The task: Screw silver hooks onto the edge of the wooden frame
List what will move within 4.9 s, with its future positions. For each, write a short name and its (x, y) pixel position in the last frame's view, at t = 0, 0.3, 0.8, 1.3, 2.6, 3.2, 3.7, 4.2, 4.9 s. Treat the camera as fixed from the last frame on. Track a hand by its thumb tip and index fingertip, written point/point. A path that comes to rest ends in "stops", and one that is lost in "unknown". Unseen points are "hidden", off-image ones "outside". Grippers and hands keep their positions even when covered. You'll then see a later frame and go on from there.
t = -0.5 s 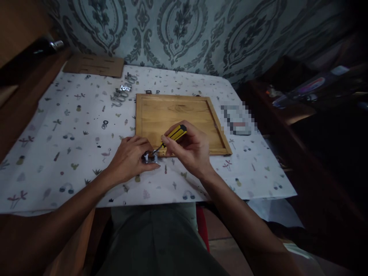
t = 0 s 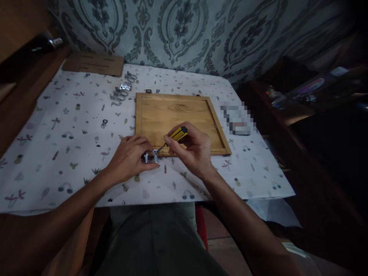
left hand: (159, 164)/(152, 154) (158, 165)/(152, 155) (151, 165)/(148, 151) (132, 183)/(147, 164) (136, 179)/(141, 174) (144, 175)/(143, 177) (154, 142)/(150, 146) (159, 145)/(150, 152) (162, 149)/(147, 149)

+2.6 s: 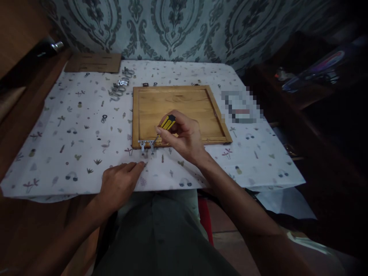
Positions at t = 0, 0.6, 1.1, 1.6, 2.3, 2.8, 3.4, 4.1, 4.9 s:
left hand: (135, 169)/(141, 165) (142, 165)/(142, 168) (151, 133)/(148, 138) (156, 136)/(148, 143) (159, 139)/(144, 140) (159, 140)/(146, 142) (156, 152)/(148, 140) (155, 155)/(151, 144) (155, 156)/(151, 144)

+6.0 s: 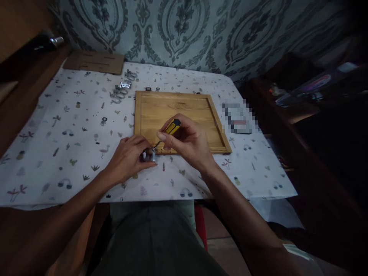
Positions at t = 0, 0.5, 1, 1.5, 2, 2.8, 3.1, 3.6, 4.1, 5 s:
right hand: (154, 137)/(165, 135) (152, 134)/(167, 130) (156, 132)/(166, 127) (162, 128)/(159, 116) (166, 125)/(162, 114) (159, 128)/(164, 119) (160, 129)/(160, 119) (160, 130)/(162, 121) (161, 128)/(160, 119) (162, 131)/(159, 119)

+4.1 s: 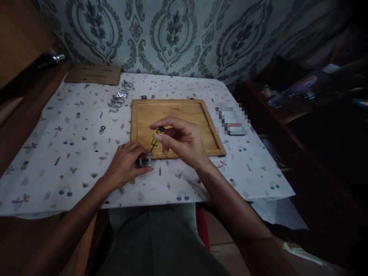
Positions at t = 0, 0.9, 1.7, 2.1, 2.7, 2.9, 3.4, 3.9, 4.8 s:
right hand: (152, 136)/(151, 128) (154, 139)/(151, 127) (147, 146)/(153, 138) (145, 147)/(148, 134) (146, 148)/(157, 137) (147, 145)/(148, 134) (154, 136)/(150, 129) (146, 140)/(152, 135) (144, 142)/(151, 137)

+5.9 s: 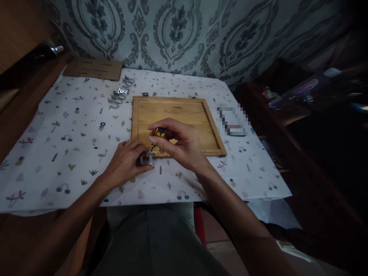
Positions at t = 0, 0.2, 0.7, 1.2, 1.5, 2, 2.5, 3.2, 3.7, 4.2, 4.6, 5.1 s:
right hand: (147, 140)/(147, 132) (147, 140)/(146, 131) (147, 139)/(149, 133) (148, 142)/(146, 131) (155, 134)/(153, 125) (149, 138)/(155, 132) (153, 137)/(150, 127) (152, 136)/(163, 131) (149, 140)/(160, 133) (158, 136)/(159, 132) (156, 138)/(156, 135) (154, 139)/(156, 136)

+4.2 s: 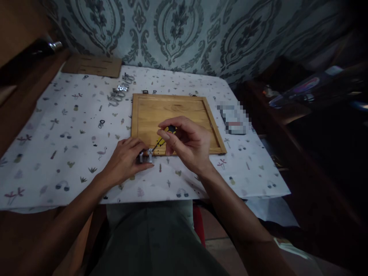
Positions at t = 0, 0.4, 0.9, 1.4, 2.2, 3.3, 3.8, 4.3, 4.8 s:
yellow and black screwdriver: (166, 135) (164, 136) (164, 137) (166, 137) (167, 133) (160, 132) stops
right hand: (158, 133)/(159, 129) (156, 135)/(156, 132) (154, 137)/(156, 134) (150, 139)/(165, 138) (163, 129)/(168, 128) (149, 136)/(156, 130) (146, 138)/(151, 128) (147, 137)/(153, 132) (145, 139)/(154, 134)

